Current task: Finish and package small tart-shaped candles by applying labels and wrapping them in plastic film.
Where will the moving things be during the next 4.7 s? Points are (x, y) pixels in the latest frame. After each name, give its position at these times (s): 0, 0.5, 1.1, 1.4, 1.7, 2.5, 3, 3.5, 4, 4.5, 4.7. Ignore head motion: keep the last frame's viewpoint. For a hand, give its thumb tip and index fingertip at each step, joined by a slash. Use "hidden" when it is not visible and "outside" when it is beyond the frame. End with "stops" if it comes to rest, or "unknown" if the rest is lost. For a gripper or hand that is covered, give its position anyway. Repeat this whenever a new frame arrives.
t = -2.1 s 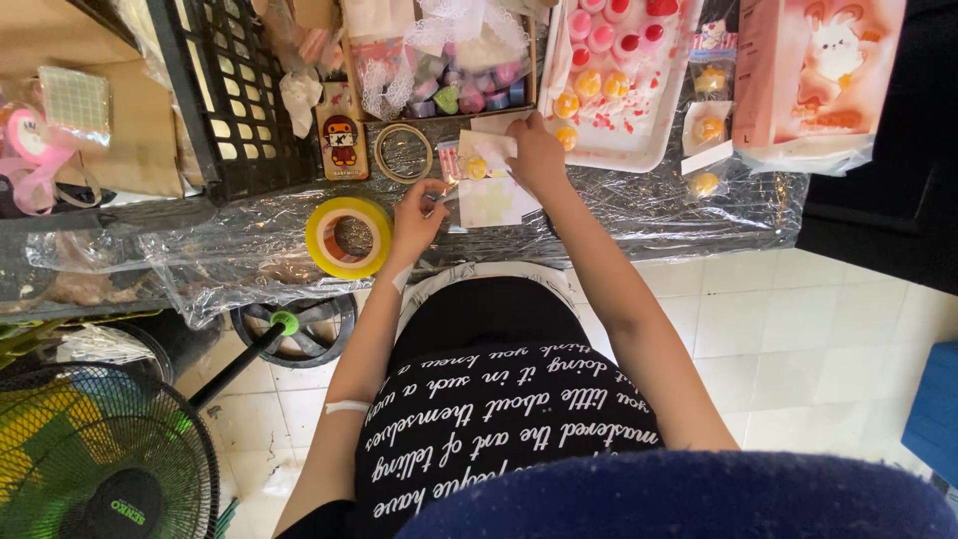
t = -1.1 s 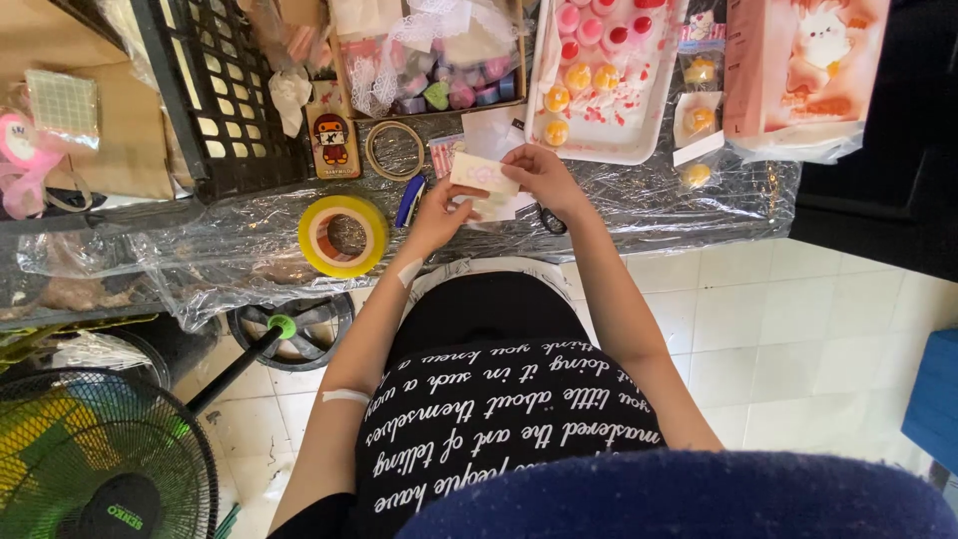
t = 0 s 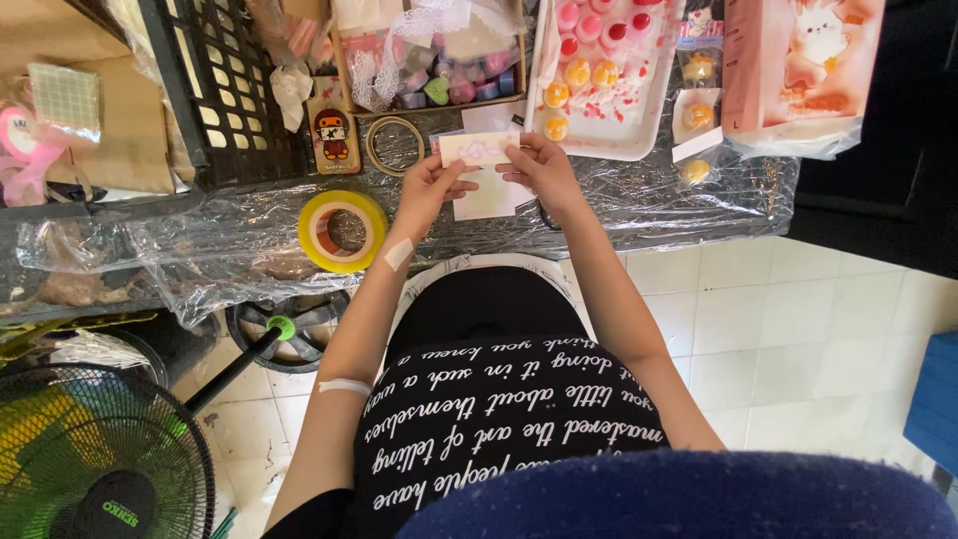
cream label card with pink print: (479, 150) (478, 152) (472, 148) (458, 145) (450, 152) (437, 162) (435, 167) (461, 182) stops
yellow tart-shaped candle: hidden hidden hidden hidden hidden hidden (489, 161) (525, 168) (500, 172) (504, 156) (499, 161)
small clear plastic bag: hidden hidden (478, 175) (468, 173) (464, 186) (450, 191) (443, 195) (471, 204) (470, 207) (463, 216) (467, 234)
left hand: (458, 162)/(467, 161) (462, 167)/(467, 163) (456, 161)/(462, 156) (443, 160)/(449, 154) (436, 166)/(441, 160) (424, 176)/(430, 172) (422, 183)/(428, 177) (449, 194)/(453, 191) (453, 196)/(456, 191) (440, 195)/(448, 188) (435, 191)/(452, 193)
right hand: (511, 149)/(510, 144) (508, 150)/(506, 145) (505, 152)/(502, 152) (493, 173)/(491, 167) (477, 202)/(476, 201) (467, 196)/(472, 143) (480, 173)/(485, 146) (513, 168)/(527, 146) (481, 180)/(499, 159) (492, 171)/(502, 143) (491, 182)/(492, 150)

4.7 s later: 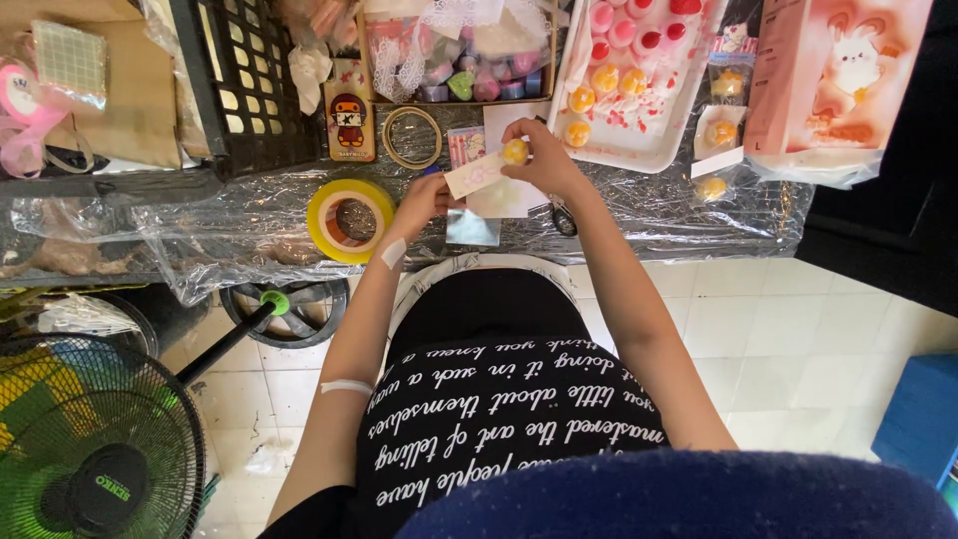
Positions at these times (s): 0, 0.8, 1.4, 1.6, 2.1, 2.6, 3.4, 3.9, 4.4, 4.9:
cream label card with pink print: (476, 175) (462, 171) (454, 168) (449, 168) (444, 168) (452, 169) (456, 170) (459, 173) (437, 171) (469, 174)
yellow tart-shaped candle: (515, 153) (504, 161) (516, 149) (532, 160) (510, 163) (481, 189) (481, 185) (484, 184) (466, 182) (498, 188)
small clear plastic bag: (473, 225) (481, 193) (476, 189) (473, 188) (471, 185) (476, 177) (480, 169) (484, 174) (466, 167) (495, 172)
left hand: (444, 177)/(461, 181) (456, 173)/(461, 159) (448, 169)/(451, 158) (445, 168)/(444, 159) (440, 169)/(442, 164) (449, 170)/(448, 163) (452, 173)/(452, 165) (454, 174)/(452, 168) (436, 173)/(431, 169) (466, 175)/(459, 169)
right hand: (504, 173)/(508, 141) (490, 174)/(498, 148) (498, 158)/(515, 133) (513, 166)/(532, 147) (495, 175)/(510, 146) (477, 201)/(490, 171) (477, 202)/(494, 153) (480, 200)/(485, 161) (467, 195)/(465, 162) (500, 204)/(501, 164)

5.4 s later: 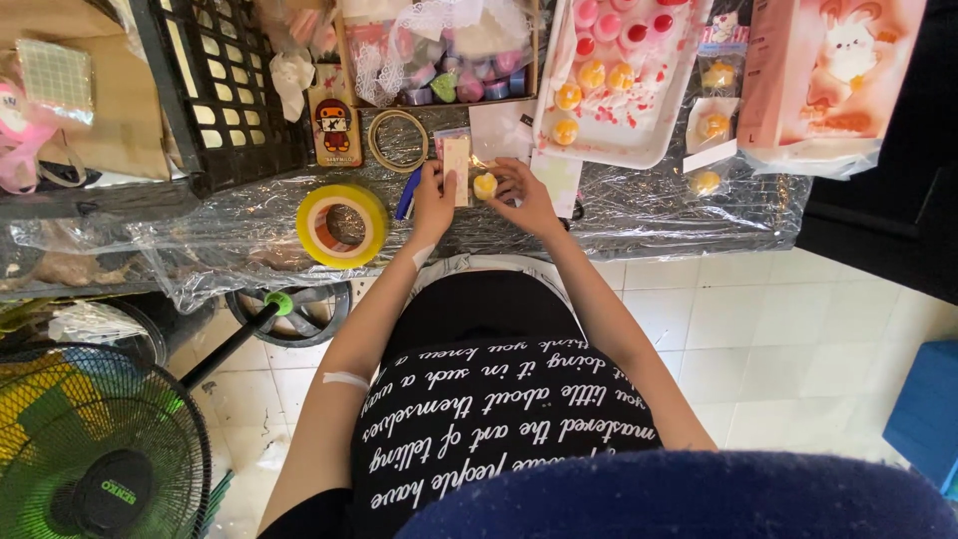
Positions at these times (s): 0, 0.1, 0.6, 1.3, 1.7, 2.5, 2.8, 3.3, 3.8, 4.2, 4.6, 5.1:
cream label card with pink print: (455, 171) (449, 172) (391, 177) (465, 188) (470, 186) hidden hidden (440, 186) (420, 188) (419, 163) (396, 153) (405, 154)
yellow tart-shaped candle: (485, 186) (482, 187) (443, 184) (546, 184) (549, 178) (572, 180) (585, 170) (514, 178) (503, 173) stops
white lace ribbon: (407, 34) (407, 34) (407, 34) (407, 34) (407, 34) (407, 34) (407, 34) (407, 34) (407, 34) (407, 34) (454, 3) (449, 102)
pastel patterned paper sheet: (557, 183) (557, 183) (557, 183) (557, 183) (557, 183) (482, 150) (506, 164) (505, 175) stops
left hand: (454, 172)/(447, 168) (449, 174)/(442, 169) (388, 180)/(382, 177) (462, 193)/(456, 180) (464, 195)/(465, 178) (443, 183)/(446, 164) (466, 191)/(465, 175) (437, 186)/(440, 185) (417, 189)/(422, 184) (413, 168)/(414, 163) (392, 156)/(396, 156) (401, 158)/(403, 154)
right hand: (490, 202)/(496, 159) (482, 204)/(490, 162) (452, 192)/(448, 167) (536, 194)/(556, 182) (543, 189)/(558, 177) (563, 190)/(580, 177) (572, 180)/(596, 168) (513, 189)/(532, 163) (501, 185)/(514, 157) (521, 108)/(524, 85) (520, 40)/(512, 29) (456, 291)/(446, 295)

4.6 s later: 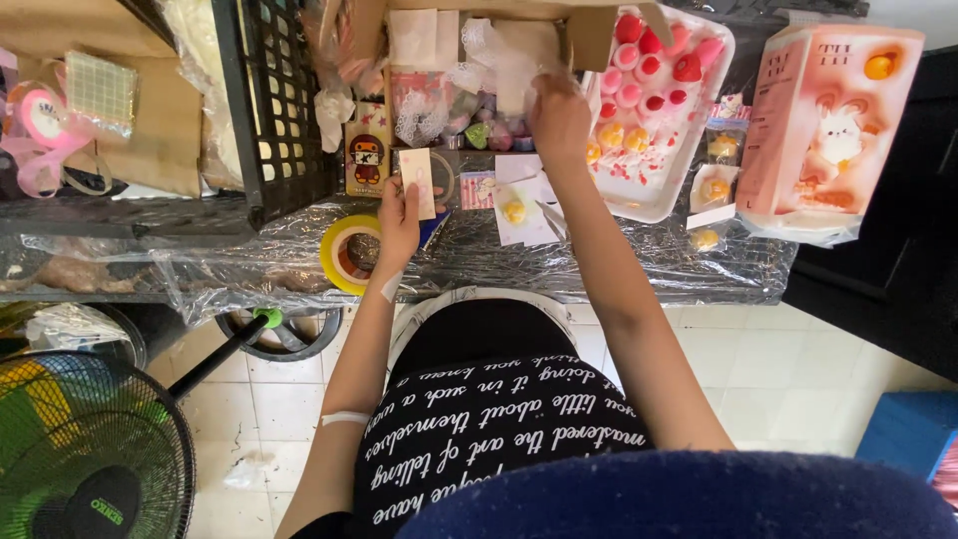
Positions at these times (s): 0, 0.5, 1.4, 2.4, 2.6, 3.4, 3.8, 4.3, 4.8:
cream label card with pink print: (418, 183) (425, 184) (438, 197) (445, 196) (449, 198) (459, 208) stops
white lace ribbon: (494, 60) (484, 146) (464, 141) (444, 137) (446, 133) (461, 128) (472, 125) stops
left hand: (414, 185)/(416, 185) (421, 187)/(423, 184) (432, 199)/(435, 191) (437, 198)/(443, 192) (441, 199)/(449, 195) (454, 211)/(457, 203) (451, 205)/(453, 185) stops
right hand: (541, 93)/(535, 83) (466, 317)/(456, 321) (464, 172)/(454, 154) (466, 171)/(443, 139) (464, 172)/(441, 140) (467, 180)/(462, 173) (468, 174)/(459, 171) (470, 170)/(462, 160) (483, 184)/(482, 175)

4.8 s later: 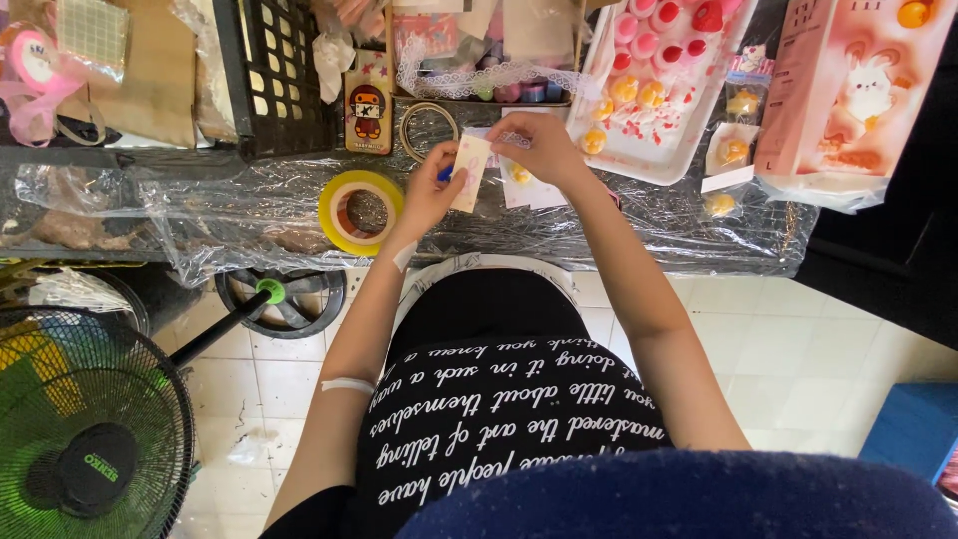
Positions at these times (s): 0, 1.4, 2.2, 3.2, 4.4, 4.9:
white lace ribbon: (494, 76) (490, 120) (486, 126) (483, 128) (509, 135) (517, 138)
left hand: (465, 172)/(461, 146) (457, 146)/(458, 140) stops
right hand: (495, 148)/(494, 138) (502, 127)/(502, 110) (494, 143)/(499, 130) (493, 132)/(492, 123) (529, 178)/(547, 158) (513, 185)/(531, 161)

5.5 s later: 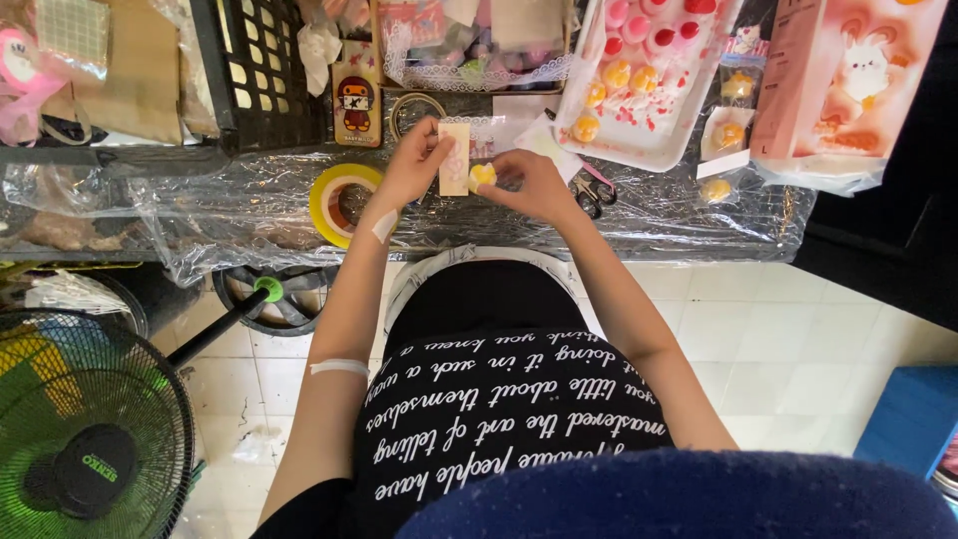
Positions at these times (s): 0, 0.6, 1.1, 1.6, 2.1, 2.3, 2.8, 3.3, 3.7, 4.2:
yellow tart-shaped candle: (482, 177) (481, 172) (481, 171) (481, 171) (480, 166) (483, 165) (481, 168) (484, 185) (492, 201) (492, 201)
right hand: (481, 191)/(494, 172) (479, 188)/(500, 176) (477, 188)/(496, 176) (476, 188)/(495, 176) (480, 189)/(487, 148) (481, 187)/(485, 147) (482, 187)/(485, 151) (487, 199)/(492, 172) (518, 202)/(530, 178) (514, 189)/(511, 172)

